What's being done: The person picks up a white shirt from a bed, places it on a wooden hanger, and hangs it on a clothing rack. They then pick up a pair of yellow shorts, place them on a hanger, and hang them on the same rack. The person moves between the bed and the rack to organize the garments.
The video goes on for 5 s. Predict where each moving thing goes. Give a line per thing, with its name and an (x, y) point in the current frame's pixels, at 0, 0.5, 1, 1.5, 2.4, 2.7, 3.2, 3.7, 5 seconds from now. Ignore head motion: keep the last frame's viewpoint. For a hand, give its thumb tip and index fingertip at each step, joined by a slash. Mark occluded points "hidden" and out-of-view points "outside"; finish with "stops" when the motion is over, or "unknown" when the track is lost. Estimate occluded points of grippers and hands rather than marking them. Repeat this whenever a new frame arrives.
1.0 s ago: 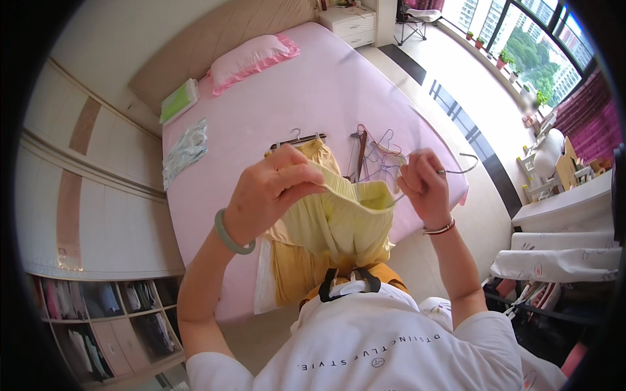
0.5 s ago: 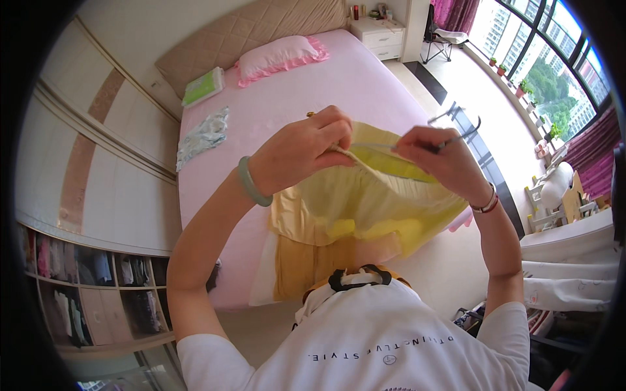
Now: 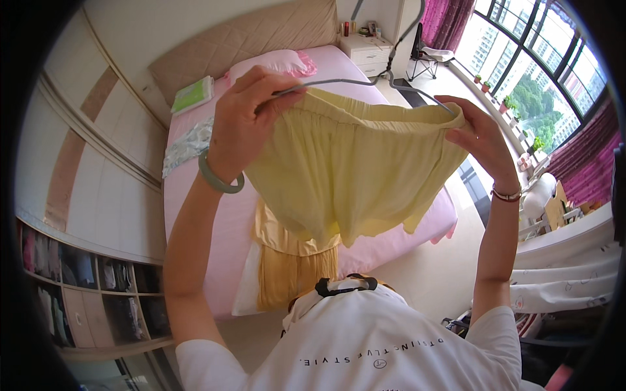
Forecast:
pale yellow shorts: (352, 166) (182, 307) (144, 388) outside outside outside hidden hidden hidden
gray wire hanger: (383, 78) (299, 75) (134, 218) (66, 272) hidden hidden hidden hidden hidden
left hand: (295, 96)/(299, 84) (226, 105)/(221, 98) (133, 203)/(132, 188) (161, 314)/(153, 306) outside unknown
right hand: (442, 129)/(439, 102) (417, 106)/(416, 91) (301, 159)/(294, 150) (183, 173)/(185, 168) outside outside unknown

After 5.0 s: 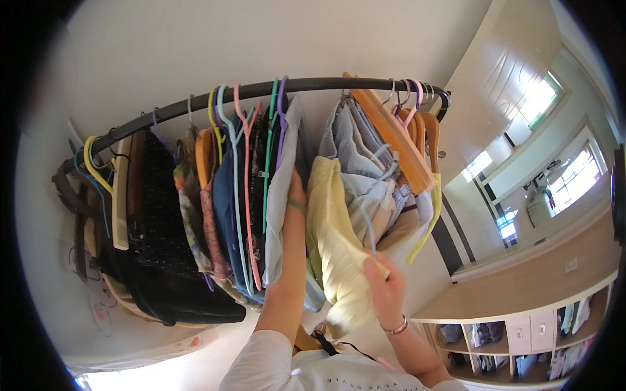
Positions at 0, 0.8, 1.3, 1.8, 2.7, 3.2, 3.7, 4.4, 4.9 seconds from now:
pale yellow shorts: (337, 244) (309, 194) (329, 186) (328, 200) (316, 208) (322, 202) (321, 203) (321, 203) hidden
gray wire hanger: (365, 203) (326, 135) (329, 127) (329, 127) (329, 127) (329, 127) hidden hidden hidden
left hand: (285, 158)/(288, 158) (267, 179)/(264, 175) (309, 209)/(304, 203) (305, 248)/(299, 240) (304, 284)/(293, 274) (319, 273)/(320, 272) (303, 296)/(301, 290) outside/(272, 377) outside
right hand: (366, 265)/(363, 257) (321, 190)/(322, 182) (308, 241)/(331, 205) (337, 276)/(330, 256) (327, 273)/(321, 269) (320, 295)/(318, 291) (326, 278)/(322, 288) (271, 364)/(270, 369) outside

